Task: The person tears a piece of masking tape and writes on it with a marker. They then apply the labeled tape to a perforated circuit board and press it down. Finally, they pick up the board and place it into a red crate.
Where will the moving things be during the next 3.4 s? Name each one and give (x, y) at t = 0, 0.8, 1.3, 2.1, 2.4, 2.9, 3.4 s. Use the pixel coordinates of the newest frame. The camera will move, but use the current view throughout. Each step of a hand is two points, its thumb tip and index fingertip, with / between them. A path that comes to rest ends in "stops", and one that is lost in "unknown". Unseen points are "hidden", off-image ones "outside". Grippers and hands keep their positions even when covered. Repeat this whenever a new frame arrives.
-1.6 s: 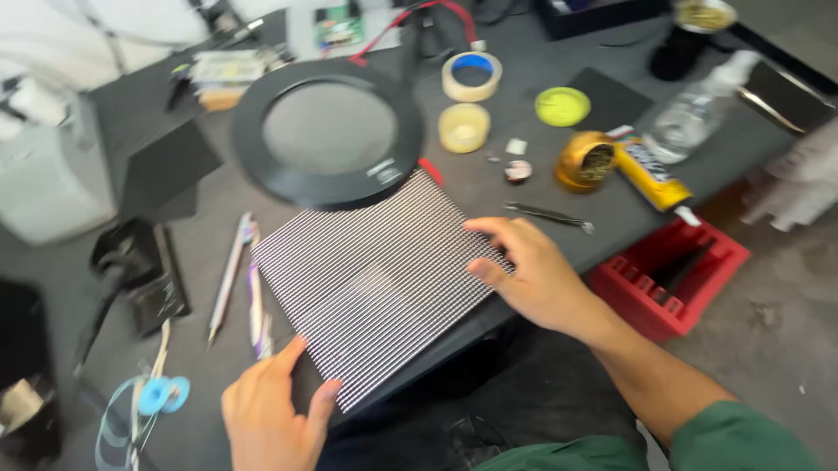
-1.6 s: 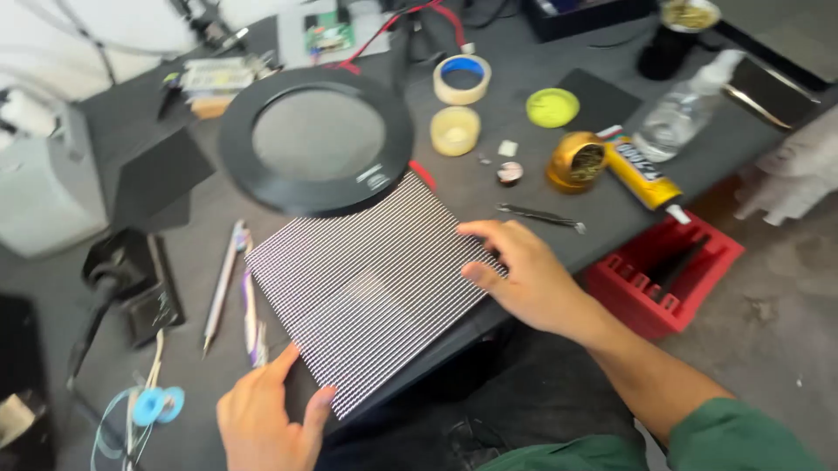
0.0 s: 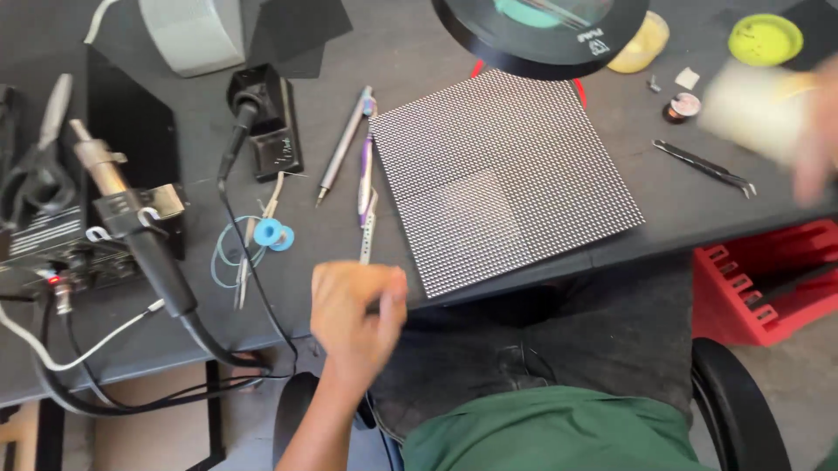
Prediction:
masking tape roll with blue core: (757, 113) (567, 374) (549, 373) (549, 386) (547, 393) (544, 388) (551, 402)
left hand: (393, 284)/(398, 283) (547, 378)/(544, 362) (539, 400)/(548, 398) (542, 399)/(515, 353) (535, 391)/(523, 360) (538, 392)/(531, 363) (522, 413)/(537, 400)
right hand: (807, 193)/(812, 176) (589, 401)/(537, 359) (583, 412)/(541, 387) (595, 419)/(568, 430) (625, 435)/(567, 395) (595, 397)/(568, 387) (585, 395)/(573, 393)

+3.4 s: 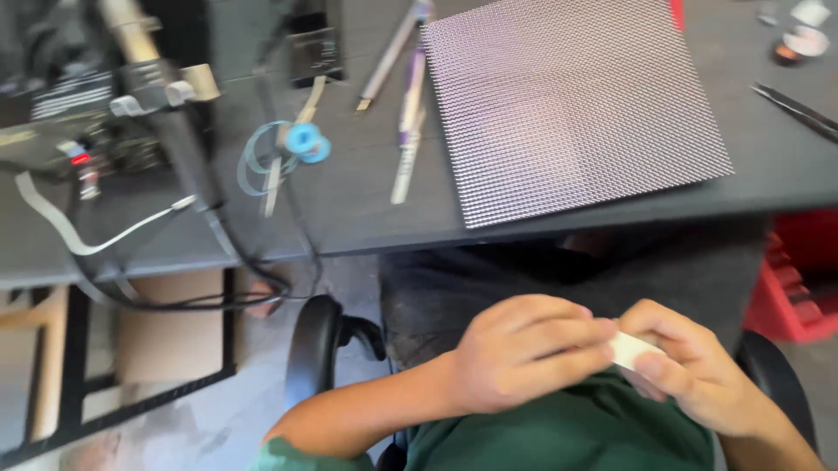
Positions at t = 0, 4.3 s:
masking tape roll with blue core: (632, 351) outside
left hand: (589, 360)/(608, 348) outside
right hand: (643, 356)/(625, 355) outside

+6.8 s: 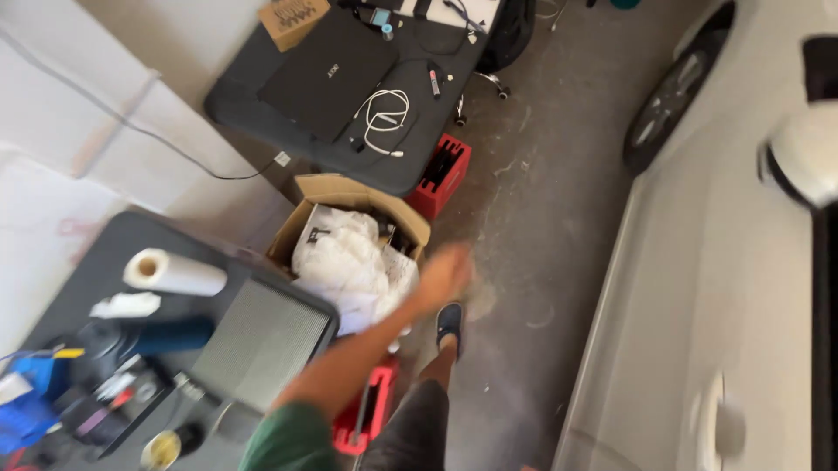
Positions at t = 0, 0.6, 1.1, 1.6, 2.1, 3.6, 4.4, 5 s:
masking tape roll with blue core: hidden hidden (517, 337) outside outside (353, 426) outside outside
grey and black marker: (433, 81) (422, 60) (400, 318) outside outside hidden outside outside
left hand: (470, 273)/(467, 259) (428, 87)/(426, 81) (425, 287)/(416, 299) outside outside (342, 437)/(343, 419) outside outside

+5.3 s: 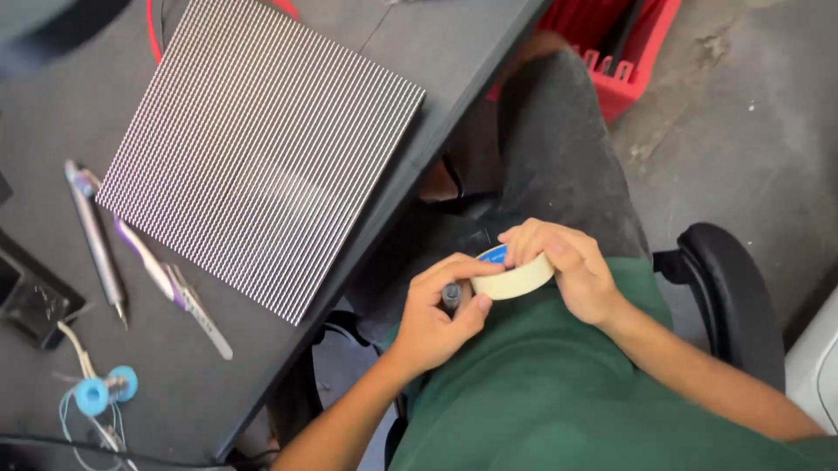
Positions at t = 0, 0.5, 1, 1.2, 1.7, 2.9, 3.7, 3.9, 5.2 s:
masking tape roll with blue core: (512, 272) (461, 313) (472, 308) (477, 304) (481, 388) (478, 355) stops
grey and black marker: (450, 296) (395, 332) (382, 354) (397, 401) (407, 399) (419, 394) (420, 396) (419, 396) (420, 389)
black marker cap: hidden hidden hidden (448, 398) (486, 356) (504, 329) (504, 330) (505, 329) (500, 323)
left hand: (494, 298)/(500, 271) (442, 332)/(437, 298) (404, 336)/(422, 316) (378, 401)/(413, 375) (431, 385)/(430, 394) (459, 366)/(457, 372) stops
right hand: (548, 238)/(526, 277) (482, 328)/(476, 311) (472, 337)/(461, 302) (471, 358)/(474, 296) (480, 372)/(472, 361) (491, 332)/(489, 344) (494, 331)/(489, 345) stops

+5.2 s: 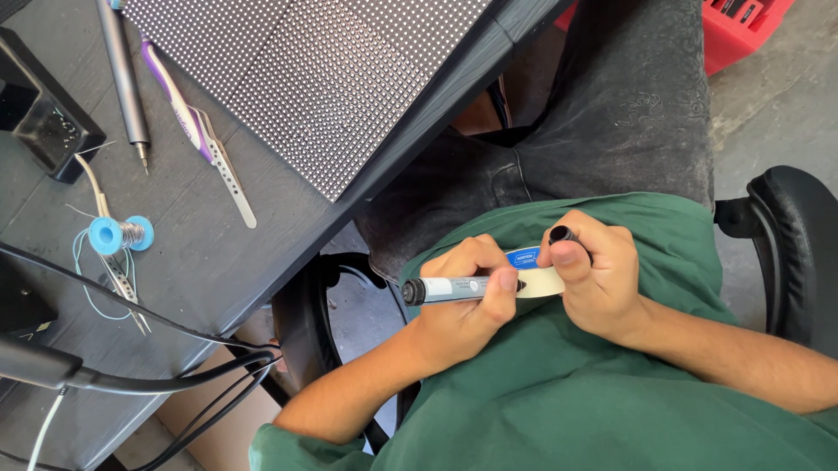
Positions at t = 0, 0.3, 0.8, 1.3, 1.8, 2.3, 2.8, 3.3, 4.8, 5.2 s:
masking tape roll with blue core: (532, 273) (530, 274) (530, 274) (531, 274) (534, 275) (524, 285) (527, 273) (513, 269) (479, 288) (479, 289)
grey and black marker: (460, 288) (461, 290) (462, 288) (463, 293) (469, 296) (445, 265) (422, 273) (406, 288) (361, 333) (362, 334)
black marker cap: (566, 238) (564, 237) (562, 239) (563, 240) (560, 239) (553, 248) (571, 235) (553, 230) (500, 243) (500, 242)
left hand: (512, 263)/(504, 284) (511, 263)/(505, 284) (509, 259)/(503, 280) (517, 267)/(509, 287) (522, 270)/(512, 286) (482, 245)/(486, 240) (459, 250)/(469, 239) (452, 271)/(457, 266) (400, 313)/(407, 318) (402, 314)/(409, 319)
right hand: (559, 236)/(542, 262) (561, 236)/(543, 261) (557, 239)/(540, 262) (556, 237)/(539, 263) (554, 236)/(538, 263) (555, 249)/(534, 273) (578, 235)/(547, 264) (557, 239)/(534, 256) (501, 249)/(499, 271) (501, 249)/(499, 271)

